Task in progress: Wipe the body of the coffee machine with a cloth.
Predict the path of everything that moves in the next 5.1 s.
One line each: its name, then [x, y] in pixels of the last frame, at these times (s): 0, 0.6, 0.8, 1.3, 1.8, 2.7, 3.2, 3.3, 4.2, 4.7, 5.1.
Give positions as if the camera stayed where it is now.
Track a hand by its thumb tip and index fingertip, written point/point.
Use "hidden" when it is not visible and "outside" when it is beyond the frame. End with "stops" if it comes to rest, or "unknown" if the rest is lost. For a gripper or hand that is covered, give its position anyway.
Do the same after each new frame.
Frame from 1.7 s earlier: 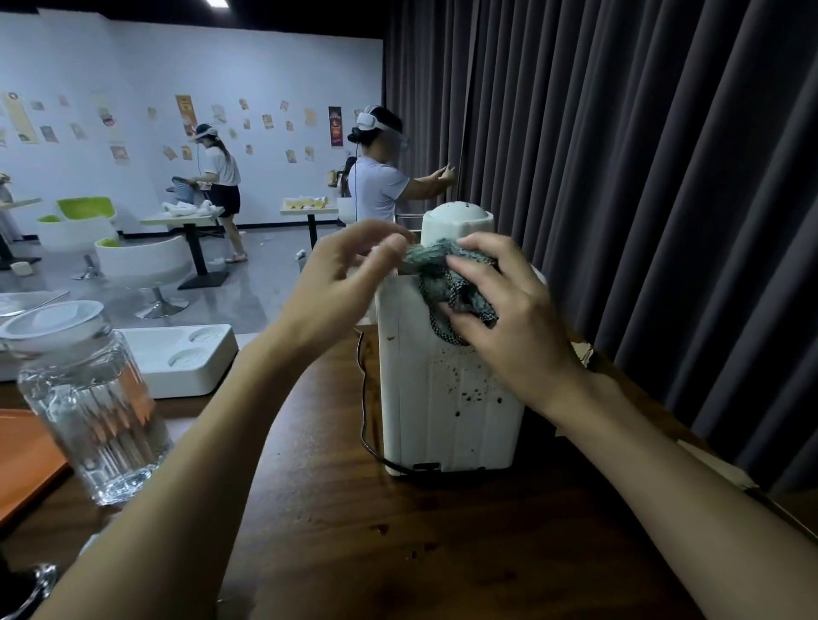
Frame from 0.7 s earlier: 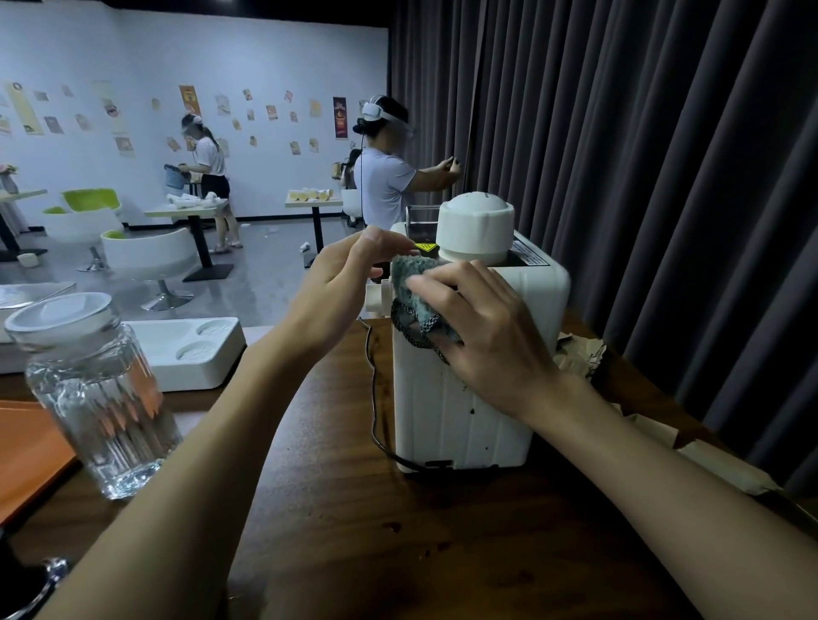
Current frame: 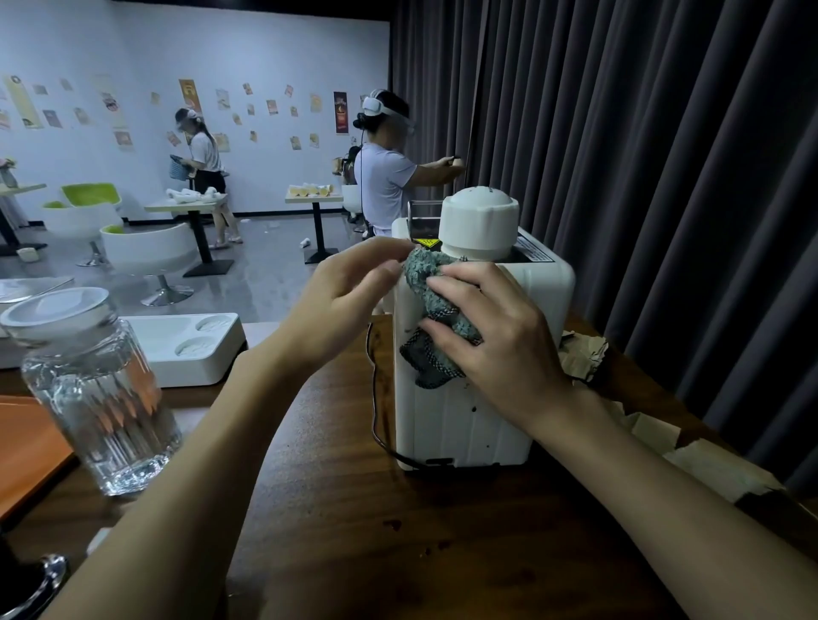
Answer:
green-grey cloth: [435, 314] [448, 319] [460, 319] [486, 366] [493, 348] [472, 360] [449, 371] [423, 347] [492, 345] [517, 328] [528, 333]
left hand: [400, 262]/[423, 247] [443, 339]/[436, 261] [473, 365]/[453, 260] [469, 346]/[460, 315] [513, 349]/[457, 315] [457, 354]/[445, 329] [431, 365]/[426, 350] [405, 343]/[402, 336] [501, 358]/[475, 320] [504, 336]/[504, 308] [512, 347]/[512, 315]
right hand: [429, 314]/[435, 275] [437, 276]/[455, 263] [451, 293]/[470, 277] [514, 322]/[518, 259] [541, 324]/[523, 259] [527, 346]/[528, 255] [532, 343]/[528, 256] [537, 344]/[528, 255] [533, 352]/[532, 254] [567, 339]/[545, 253] [550, 357]/[552, 256]

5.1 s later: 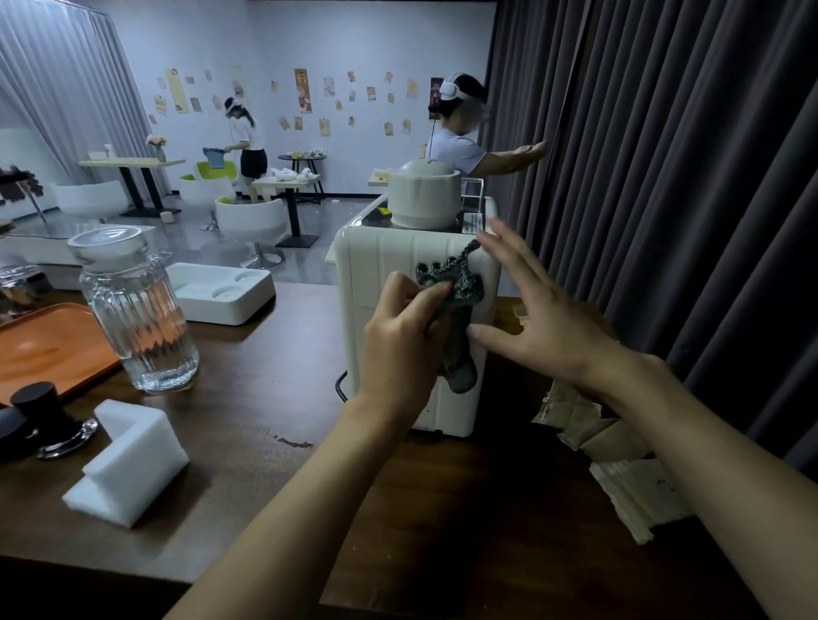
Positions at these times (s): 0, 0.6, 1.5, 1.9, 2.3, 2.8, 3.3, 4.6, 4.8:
green-grey cloth: [455, 304] [463, 297] [452, 342] [453, 350] [419, 330] [401, 379] [384, 370] [443, 412] [447, 408]
left hand: [438, 315]/[442, 285] [444, 308]/[448, 275] [442, 352]/[443, 328] [437, 360]/[439, 339] [407, 336]/[403, 319] [394, 380]/[390, 363] [374, 373]/[373, 356] [438, 417]/[437, 400] [439, 412]/[435, 397]
right hand: [466, 328]/[473, 229] [485, 317]/[480, 232] [482, 330]/[489, 224] stops

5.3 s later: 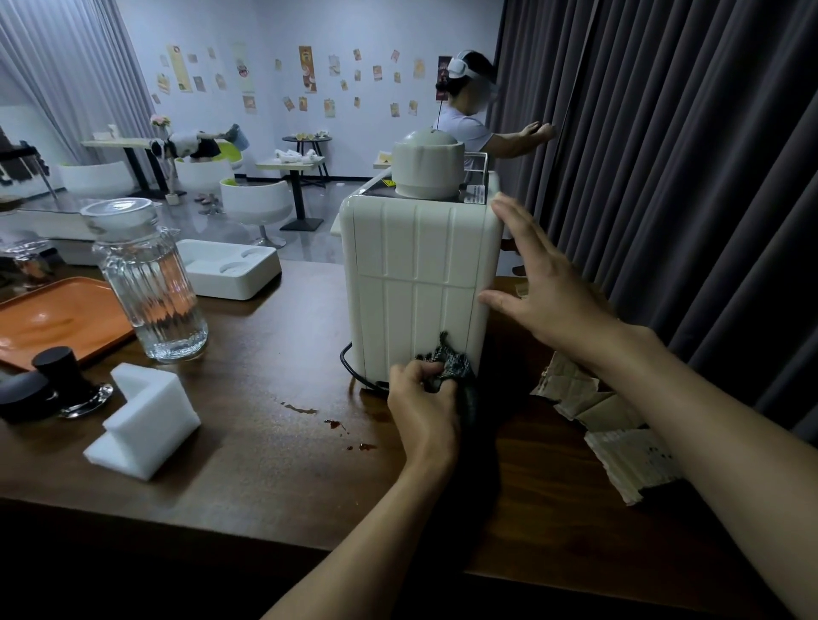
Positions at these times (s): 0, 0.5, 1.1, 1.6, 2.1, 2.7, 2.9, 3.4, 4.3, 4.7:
green-grey cloth: [451, 373] [450, 373] [453, 394] [414, 332] [429, 311] [503, 298] [523, 247] [482, 275] [474, 340] [463, 391]
left hand: [447, 381]/[445, 368] [445, 377]/[443, 365] [442, 387]/[436, 375] [410, 333]/[406, 319] [419, 310]/[418, 287] [492, 310]/[489, 278] [455, 257]/[458, 211] [410, 257]/[431, 210] [376, 287]/[355, 196] [369, 296]/[333, 197]
right hand: [479, 296]/[493, 198] [477, 298]/[491, 196] [476, 298]/[477, 203] [476, 299]/[477, 204] [481, 308]/[494, 217] [508, 286]/[498, 264] [515, 248]/[526, 212] [486, 286]/[494, 238] [487, 347]/[483, 314] [470, 393]/[468, 369]

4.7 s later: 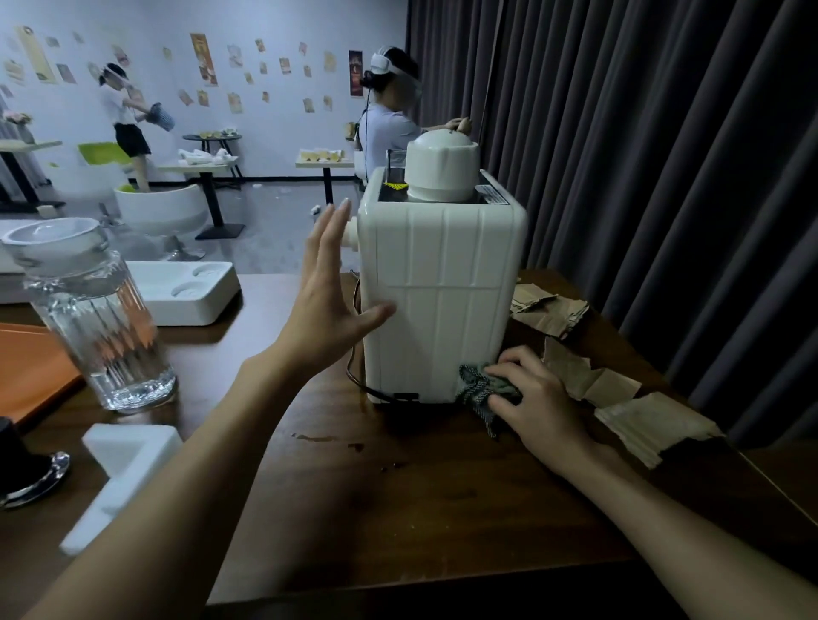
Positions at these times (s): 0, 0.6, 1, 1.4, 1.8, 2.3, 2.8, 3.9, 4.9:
green-grey cloth: [486, 390] [376, 278] [373, 286] [384, 378] [422, 323] [462, 307] [488, 279] [509, 189] [507, 205]
left hand: [390, 307]/[347, 204] [293, 193]/[354, 188] [299, 197]/[359, 196] [310, 204]/[366, 201] [326, 193]/[366, 186] [365, 201]/[385, 188] [430, 223]/[416, 192] [512, 235]/[403, 172] [417, 246]/[361, 160]
right hand: [493, 391]/[487, 367] [387, 287]/[381, 255] [386, 288]/[379, 260] [393, 386]/[385, 355] [426, 333]/[441, 284] [472, 314]/[489, 268] [492, 282]/[559, 218] [505, 175]/[508, 158] [502, 200]/[510, 180]

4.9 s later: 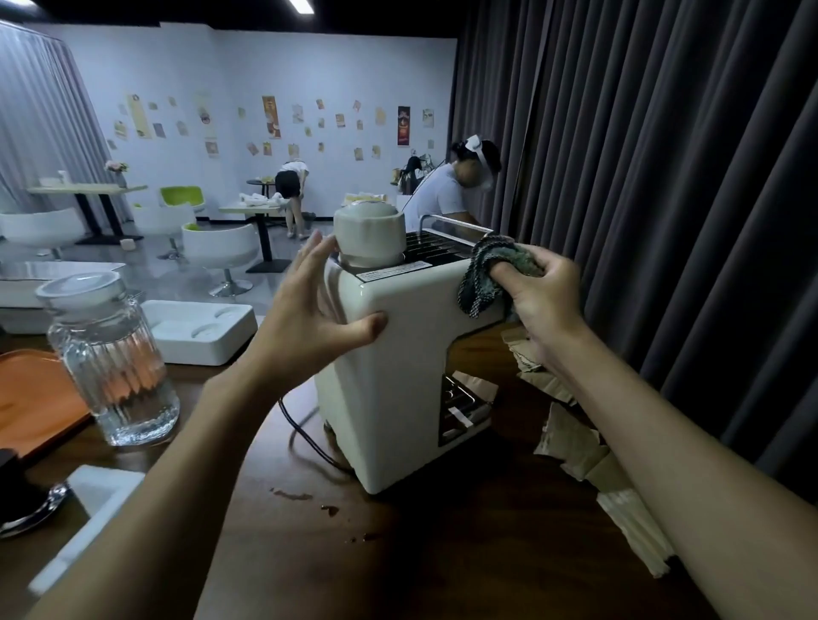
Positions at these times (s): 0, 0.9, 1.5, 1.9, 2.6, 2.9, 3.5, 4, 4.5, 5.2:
green-grey cloth: [492, 271] [511, 311] [472, 334] [514, 293] [474, 328] [488, 346] [487, 426] [413, 436] [399, 413] [384, 413]
white coffee machine: [406, 345] [391, 351] [392, 347] [394, 342] [383, 347] [393, 349] [401, 344] stops
left hand: [385, 315]/[343, 229] [357, 306]/[311, 238] [356, 301]/[338, 251] [487, 339]/[399, 264] [362, 344]/[324, 265] [379, 333]/[331, 267] [364, 353]/[331, 265] [360, 361]/[332, 267] [342, 389]/[332, 265] [342, 382]/[322, 333]
right hand: [488, 266]/[495, 247] [510, 303]/[526, 276] [461, 332]/[479, 291] [505, 287]/[511, 272] [463, 318]/[469, 295] [473, 333]/[480, 309] [469, 411]/[482, 384] [392, 449]/[420, 412] [390, 399]/[422, 379] [369, 415]/[401, 390]

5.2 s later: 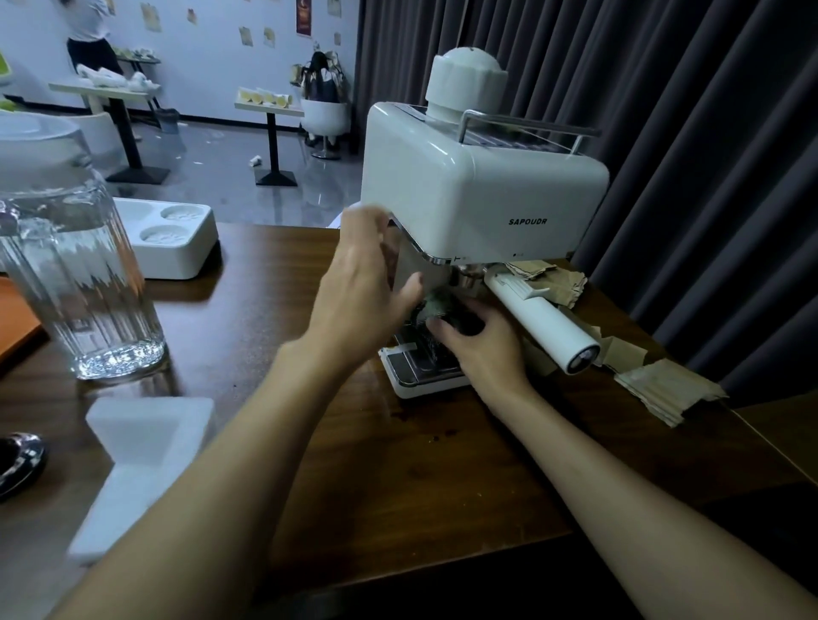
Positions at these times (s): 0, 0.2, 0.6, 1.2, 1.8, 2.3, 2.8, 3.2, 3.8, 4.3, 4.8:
green-grey cloth: [442, 317] [440, 326] [456, 328] [463, 326] [450, 337] [436, 330] [454, 305] [455, 302] [443, 335] [426, 334] [440, 326]
white coffee machine: [467, 240] [467, 240] [467, 240] [484, 243] stops
left hand: [423, 280]/[400, 223] [438, 325]/[415, 288] [462, 337]/[458, 302] [458, 332]/[460, 301] [457, 343]/[451, 318] [427, 347]/[427, 341] [440, 316]/[442, 315] [444, 322]/[440, 305] [448, 324]/[424, 316] [480, 250]/[434, 150] [494, 254]/[458, 146]
right hand: [432, 319]/[453, 294] [461, 324]/[496, 292] [511, 319]/[530, 283] [576, 311]/[605, 258] [511, 279]/[536, 152] [506, 276]/[530, 158] [508, 274]/[531, 158] [508, 274]/[531, 159] [475, 309]/[489, 269] [410, 337]/[422, 320] [431, 338]/[441, 306]

